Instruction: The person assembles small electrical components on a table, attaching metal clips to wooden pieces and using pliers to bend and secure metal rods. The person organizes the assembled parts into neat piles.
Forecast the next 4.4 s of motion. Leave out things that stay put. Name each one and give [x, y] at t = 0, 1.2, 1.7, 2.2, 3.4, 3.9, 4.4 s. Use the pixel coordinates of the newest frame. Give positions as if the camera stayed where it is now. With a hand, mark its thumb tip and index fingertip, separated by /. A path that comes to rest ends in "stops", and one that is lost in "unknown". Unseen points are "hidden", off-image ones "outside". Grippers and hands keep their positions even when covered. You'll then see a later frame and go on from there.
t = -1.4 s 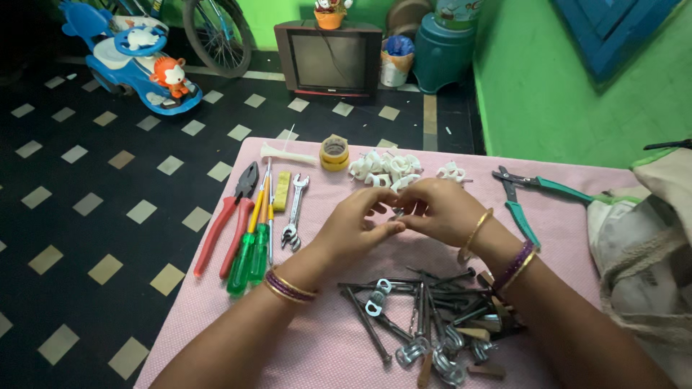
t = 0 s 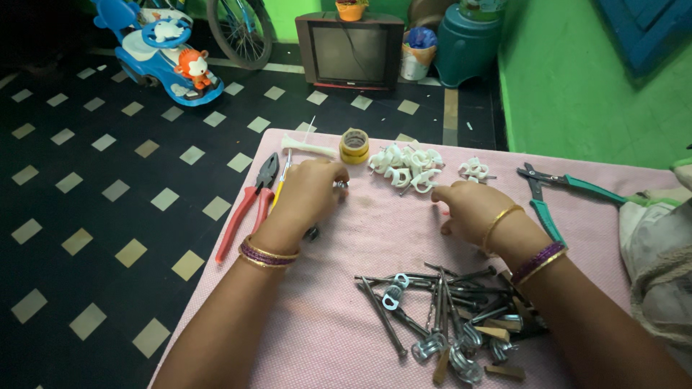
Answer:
stack of silver metal clips: [339, 185] [389, 204] [401, 205] [415, 225] hidden [417, 227] [417, 227]
dark steel drill bit: hidden hidden hidden hidden [391, 258] [347, 197] [333, 200]
left hand: [344, 192]/[343, 183] [390, 217]/[395, 194] [402, 217]/[407, 193] [414, 236]/[424, 217] [403, 259]/[404, 238] [361, 177]/[351, 169] [337, 186]/[329, 182]
right hand: [446, 233]/[435, 200] [446, 231]/[436, 201] [447, 231]/[435, 199] [445, 231]/[434, 200] [424, 253]/[409, 240] [446, 233]/[452, 211] [447, 237]/[449, 212]

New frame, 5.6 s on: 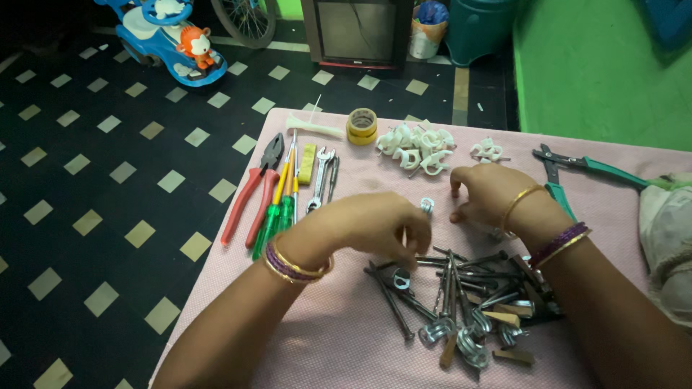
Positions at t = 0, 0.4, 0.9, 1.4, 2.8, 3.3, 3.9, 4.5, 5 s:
dark steel drill bit: hidden hidden [449, 291] [449, 227] [331, 206] [331, 207] hidden hidden [339, 185]
left hand: [410, 269]/[418, 255] [406, 308]/[423, 298] [447, 282]/[457, 276] [447, 209]/[467, 201] [345, 164]/[338, 155] [345, 165]/[340, 159] [355, 165]/[348, 153] [405, 175]/[395, 169] [427, 204]/[422, 199]
right hand: [454, 221]/[457, 194] [451, 219]/[456, 186] [455, 220]/[458, 186] [454, 197]/[457, 184] [450, 219]/[456, 189] [451, 221]/[456, 188] [457, 236]/[453, 195] [463, 264]/[425, 213] [448, 265]/[425, 224]

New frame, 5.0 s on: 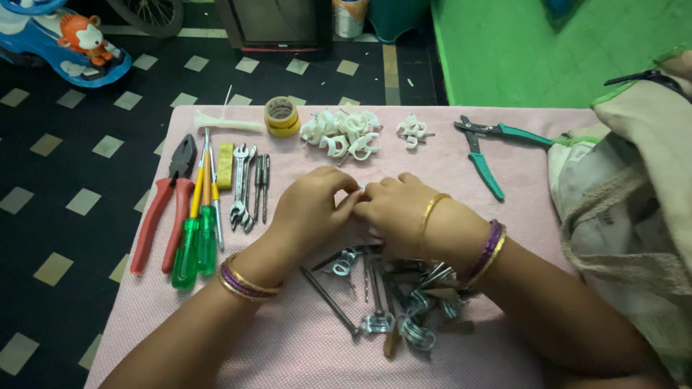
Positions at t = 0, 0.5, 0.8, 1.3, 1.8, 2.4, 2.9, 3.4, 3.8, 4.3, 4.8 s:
dark steel drill bit: hidden hidden hidden hidden hidden [464, 274] [462, 273] [456, 270] [353, 225] [269, 188] [276, 197]
left hand: [359, 196]/[354, 192] [352, 183]/[346, 179] [352, 184]/[346, 180] [355, 181]/[348, 177] [354, 184]/[349, 181] [355, 187]/[350, 182] [355, 187]/[350, 184] [435, 268]/[433, 242] [424, 245]/[426, 220] [278, 169]/[270, 170] [277, 179]/[272, 173]
right hand: [387, 255]/[361, 217] [381, 230]/[367, 218] [363, 262]/[350, 254] [408, 244]/[402, 239] [480, 315]/[458, 295] [497, 273]/[491, 258] [496, 269]/[488, 252] [495, 262]/[492, 244] [472, 272]/[474, 245] [471, 257]/[470, 239] [467, 259]/[465, 241]

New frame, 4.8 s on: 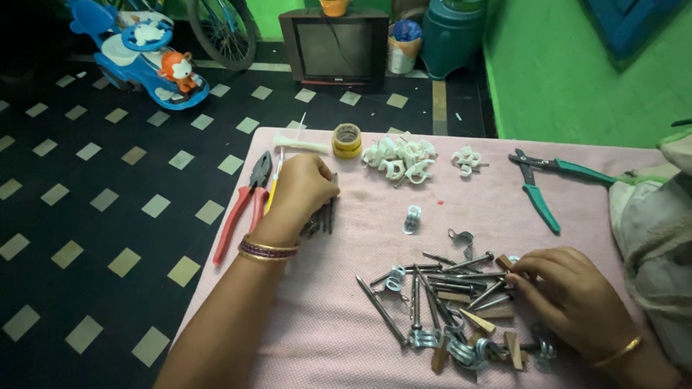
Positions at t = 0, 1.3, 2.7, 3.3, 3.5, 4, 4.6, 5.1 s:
dark steel drill bit: [438, 303] [438, 303] [438, 303] [454, 327] [457, 332] [460, 322] [349, 200] [341, 201]
left hand: [334, 189]/[329, 184] [399, 257]/[405, 240] [429, 272]/[426, 262] [438, 316]/[446, 314] [442, 320]/[449, 323] [446, 315]/[455, 312] [354, 178]/[346, 172] [346, 185]/[336, 179]
right hand: [515, 283]/[514, 265] [491, 351]/[478, 298] [491, 367]/[500, 320] [498, 340]/[499, 308] [500, 320]/[501, 299] [491, 314]/[492, 285] stops

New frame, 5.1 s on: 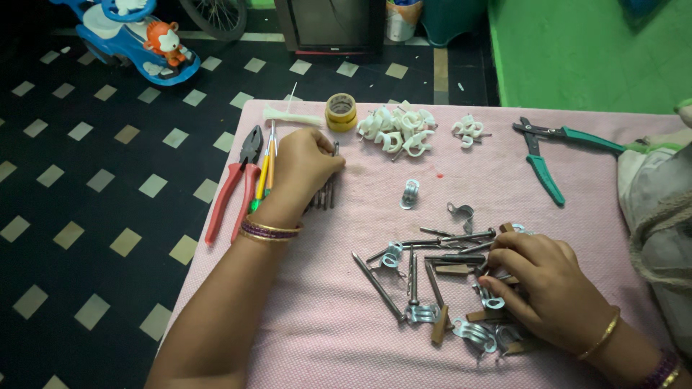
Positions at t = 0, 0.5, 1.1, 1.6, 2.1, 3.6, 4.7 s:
long steel nail: [377, 286] [377, 286] [377, 286] hidden hidden [340, 178] [344, 173]
left hand: [339, 160]/[329, 155] [337, 161]/[329, 153] [413, 214]/[411, 200] [390, 307]/[402, 297] [408, 307]/[414, 307] [345, 152]/[336, 140] [435, 221]/[429, 198]
right hand: [488, 287]/[489, 262] [486, 287]/[490, 260] [519, 270]/[522, 255] [518, 271]/[521, 256] [505, 278]/[508, 264] [501, 272]/[506, 259] [555, 277]/[549, 254]

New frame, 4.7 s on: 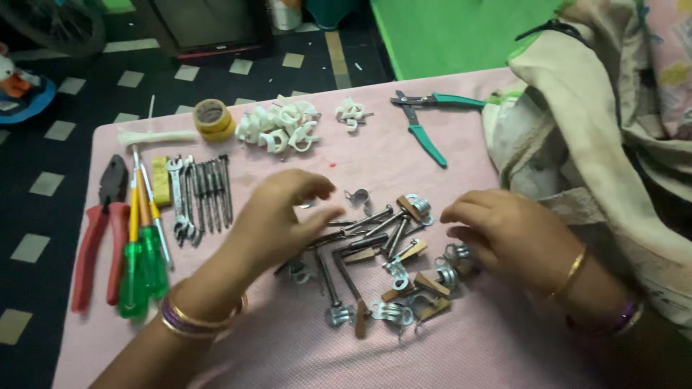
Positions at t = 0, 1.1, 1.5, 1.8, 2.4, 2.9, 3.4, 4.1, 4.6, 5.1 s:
long steel nail: hidden [425, 279] [440, 294] [456, 300] [420, 264] [324, 219] [244, 181] [246, 184] [247, 188] hidden
left hand: [338, 213]/[329, 192] [364, 234]/[360, 219] [363, 233]/[359, 219] [363, 234]/[358, 218] [371, 228]/[366, 218] [394, 272]/[394, 255] [253, 178]/[241, 177] [253, 185]/[238, 183] [251, 164]/[236, 161] [254, 164]/[243, 149]
right hand: [455, 238]/[446, 218] [446, 266]/[436, 261] [444, 273]/[434, 259] [457, 290]/[442, 276] [458, 250]/[438, 243] [423, 264]/[407, 243] [413, 257]/[410, 239] [408, 259]/[407, 244] stops

